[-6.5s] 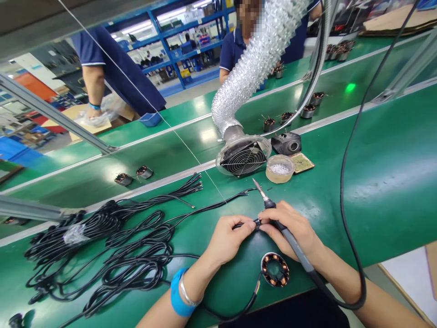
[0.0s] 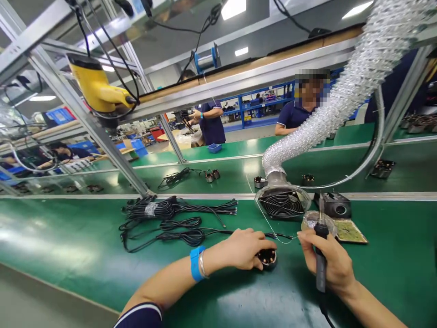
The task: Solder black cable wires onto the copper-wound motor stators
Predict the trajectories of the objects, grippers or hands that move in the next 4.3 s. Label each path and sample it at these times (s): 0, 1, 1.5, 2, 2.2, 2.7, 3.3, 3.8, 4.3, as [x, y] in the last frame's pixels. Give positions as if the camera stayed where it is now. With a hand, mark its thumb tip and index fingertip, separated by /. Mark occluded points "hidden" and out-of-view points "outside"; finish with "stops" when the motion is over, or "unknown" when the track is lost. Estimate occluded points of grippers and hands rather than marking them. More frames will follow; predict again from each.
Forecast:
soldering iron: [321, 241] [322, 226] [323, 220] [328, 223] [328, 229] [319, 241] [322, 240] [293, 267] [290, 262]
black power cable: [181, 231] [181, 231] [181, 231] [181, 231] [181, 231] [181, 231] [191, 234] [181, 239] [181, 239]
copper-wound motor stator: [255, 255] hidden hidden [249, 248] stops
copper-wound motor stator: hidden hidden hidden hidden [244, 177] [239, 214] [244, 214] stops
copper-wound motor stator: hidden hidden hidden hidden [252, 178] [251, 216] [257, 216] stops
left hand: [259, 272]/[273, 248] [272, 177]/[269, 176] unknown

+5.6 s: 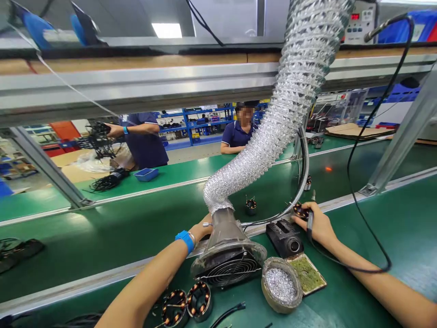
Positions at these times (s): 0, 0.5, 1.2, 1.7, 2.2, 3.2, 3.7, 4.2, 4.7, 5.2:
soldering iron: [311, 219] [347, 278] [389, 313] outside outside outside outside outside outside outside
copper-wound motor stator: [251, 207] [221, 231] [103, 324] outside outside stops
copper-wound motor stator: [301, 213] [334, 265] [362, 296] outside outside outside outside outside outside outside
thin solder wire: [183, 249] [183, 249] [183, 249] [183, 249] [183, 249] [183, 249] [183, 249] [183, 249] [193, 260] [177, 249]
right hand: [293, 216]/[303, 210] [322, 276]/[333, 262] [341, 291]/[359, 272] outside outside outside outside outside outside outside

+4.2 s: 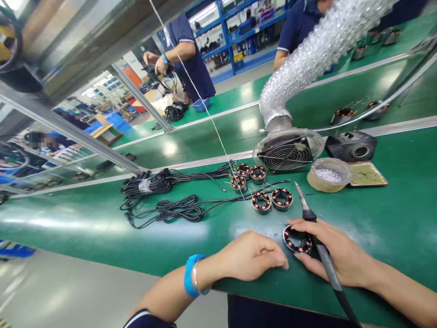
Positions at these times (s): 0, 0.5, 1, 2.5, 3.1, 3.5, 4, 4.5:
soldering iron: [319, 242] [328, 234] [329, 235] [331, 233] [326, 237] [327, 243] [309, 241] [332, 238]
copper-wound motor stator: [298, 240] [309, 228] stops
thin solder wire: [210, 118] [251, 148] [240, 136] [222, 110] stops
left hand: [282, 260]/[282, 272] [248, 188]/[247, 193] [240, 193]/[237, 191] [281, 222]/[281, 226] [281, 223]/[283, 229] [286, 220]/[279, 225] [289, 228]/[285, 234] [291, 224]/[277, 227]
right hand: [303, 247]/[295, 226] [316, 237]/[305, 216] [315, 236]/[306, 217] [292, 227]/[301, 209] [289, 230]/[295, 212] [286, 235]/[299, 223] [289, 225]/[279, 219] [299, 223]/[294, 218]

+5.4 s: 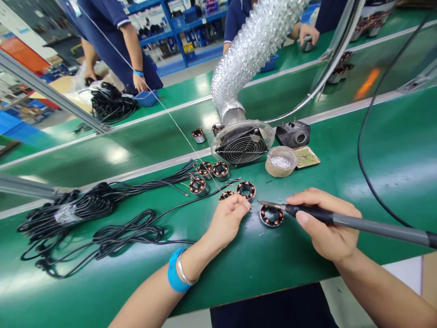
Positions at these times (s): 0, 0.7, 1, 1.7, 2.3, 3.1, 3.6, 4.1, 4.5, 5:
soldering iron: [326, 217] [320, 224] [314, 241] [323, 237] [305, 223] [321, 240] [323, 236] [289, 222] [289, 228] [286, 222]
left hand: [250, 205]/[245, 210] [251, 204]/[246, 211] [252, 203]/[246, 210] [252, 204]/[247, 212] [253, 203]/[245, 212] [251, 203]/[247, 212] [252, 203]/[247, 212] [255, 204]/[248, 213] [254, 210]/[250, 220] [258, 207]/[247, 217]
right hand: [300, 210]/[292, 205] [291, 217]/[285, 212] [286, 231]/[277, 222] [294, 229]/[285, 218] [279, 211]/[267, 194] [294, 229]/[283, 220] [297, 226]/[288, 215] [264, 206]/[257, 204] [266, 214]/[256, 214] [267, 213]/[257, 203]

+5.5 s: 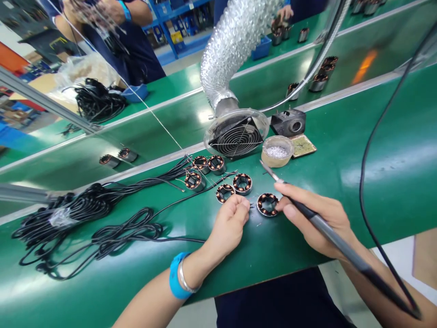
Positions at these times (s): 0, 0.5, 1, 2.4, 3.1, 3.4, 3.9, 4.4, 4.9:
soldering iron: [311, 216] [324, 216] [318, 237] [272, 225] [282, 229] [290, 224] [289, 226] [337, 239] [331, 248]
black power cable: [127, 231] [126, 234] [128, 233] [109, 242] [114, 240] [119, 238] [124, 234] stops
left hand: [252, 198]/[246, 208] [251, 199]/[247, 208] [250, 201]/[246, 210] [249, 202]/[251, 213] [260, 207]/[251, 217] [260, 205]/[246, 216] [256, 206]/[246, 218] [254, 209]/[247, 221] [253, 209]/[246, 222]
right hand: [285, 208]/[275, 189] [296, 212]/[286, 204] [293, 226]/[277, 219] [265, 215]/[246, 210] [263, 213]/[252, 210] [265, 221]/[261, 211] [268, 213]/[262, 208] [309, 230]/[296, 220] [305, 238]/[290, 230]

